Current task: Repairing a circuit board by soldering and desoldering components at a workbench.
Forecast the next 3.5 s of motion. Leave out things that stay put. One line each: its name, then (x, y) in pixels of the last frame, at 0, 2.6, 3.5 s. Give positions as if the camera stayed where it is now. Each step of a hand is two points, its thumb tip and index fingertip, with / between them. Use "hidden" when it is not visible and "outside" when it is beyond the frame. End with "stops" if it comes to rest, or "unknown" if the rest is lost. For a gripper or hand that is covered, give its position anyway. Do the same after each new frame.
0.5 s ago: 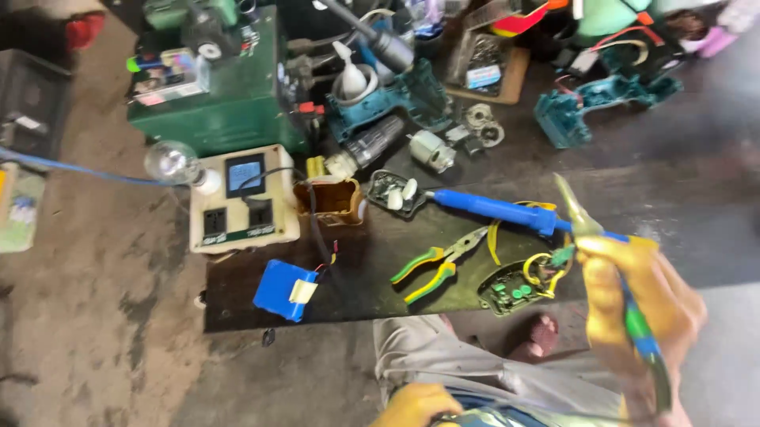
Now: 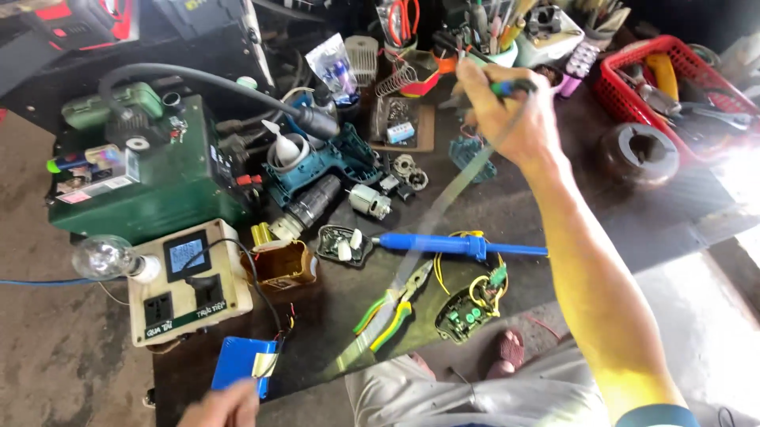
left hand: (261, 400)/(260, 409) (475, 395)/(470, 385) (477, 335)/(447, 303)
right hand: (463, 69)/(456, 88) (490, 343)/(491, 334) (482, 327)/(479, 324)

